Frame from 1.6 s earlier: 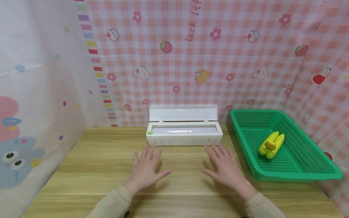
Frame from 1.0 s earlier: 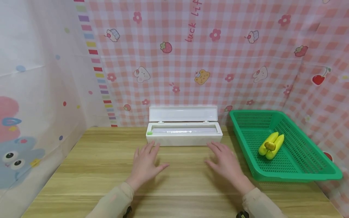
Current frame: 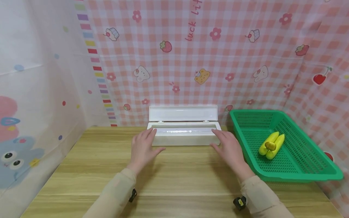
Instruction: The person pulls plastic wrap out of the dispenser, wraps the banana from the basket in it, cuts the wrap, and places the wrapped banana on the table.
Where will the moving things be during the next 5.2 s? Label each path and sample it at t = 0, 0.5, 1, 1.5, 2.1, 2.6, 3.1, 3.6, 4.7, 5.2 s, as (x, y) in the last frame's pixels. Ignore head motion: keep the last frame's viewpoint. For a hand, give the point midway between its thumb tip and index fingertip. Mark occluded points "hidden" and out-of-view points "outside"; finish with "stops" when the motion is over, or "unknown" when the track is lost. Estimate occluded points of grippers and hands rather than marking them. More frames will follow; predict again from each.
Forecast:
clear plastic wrap: (184, 131) (184, 131) (184, 131) (184, 131) (184, 131) (184, 130) (183, 130) (183, 128) (183, 125) (183, 123)
left hand: (161, 137) (160, 133) (158, 130) (157, 130) (157, 131) (157, 131) (157, 129) (156, 126) (154, 120) (153, 116)
right hand: (209, 136) (212, 130) (211, 127) (210, 127) (209, 128) (208, 129) (209, 129) (210, 127) (211, 119) (213, 115)

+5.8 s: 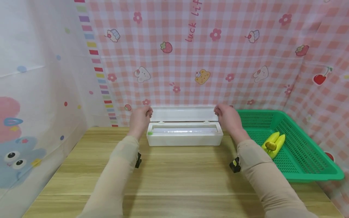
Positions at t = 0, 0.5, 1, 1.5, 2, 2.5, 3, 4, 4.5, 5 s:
clear plastic wrap: (184, 121) (184, 120) (184, 118) (184, 117) (184, 115) (184, 113) (184, 111) (185, 108) stops
left hand: (152, 112) (150, 109) (150, 105) (149, 102) (148, 99) (146, 96) (145, 92) (143, 86) (141, 83) (140, 82)
right hand: (214, 111) (215, 108) (216, 105) (217, 101) (218, 97) (220, 93) (222, 89) (226, 82) (227, 80) (228, 79)

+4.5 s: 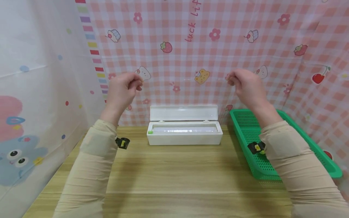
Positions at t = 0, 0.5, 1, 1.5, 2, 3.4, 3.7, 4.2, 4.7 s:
clear plastic wrap: (184, 106) (184, 105) (184, 105) (184, 105) (185, 109) (186, 130) (187, 136) (187, 147) (187, 156)
left hand: (141, 83) (141, 82) (140, 80) (139, 82) (138, 86) (136, 128) (137, 138) (138, 158) (140, 173)
right hand: (226, 79) (227, 78) (228, 77) (229, 78) (233, 84) (239, 127) (239, 139) (239, 159) (233, 175)

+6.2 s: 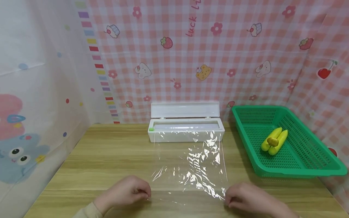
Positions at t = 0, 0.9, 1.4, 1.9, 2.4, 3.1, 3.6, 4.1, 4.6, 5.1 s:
left hand: (149, 194) (151, 192) (158, 174) (162, 171) (162, 174) stops
right hand: (224, 202) (224, 205) (223, 180) (222, 168) (225, 163) (234, 151) (251, 139) (259, 138) (262, 139) (261, 141)

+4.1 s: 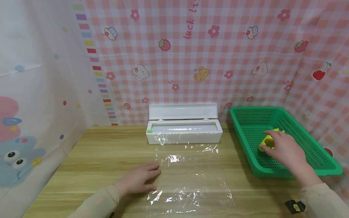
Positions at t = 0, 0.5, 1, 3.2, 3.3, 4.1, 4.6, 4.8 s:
yellow banana bunch: (270, 140) (270, 140) (271, 140) hidden hidden (262, 129) (239, 126) (228, 129)

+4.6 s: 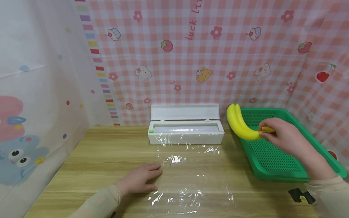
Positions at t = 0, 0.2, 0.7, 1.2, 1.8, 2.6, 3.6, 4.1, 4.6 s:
yellow banana bunch: (241, 127) (230, 130) (209, 141) (196, 151) (188, 159) (186, 163) stops
right hand: (255, 133) (245, 135) (225, 144) (213, 152) (205, 155) (202, 158) stops

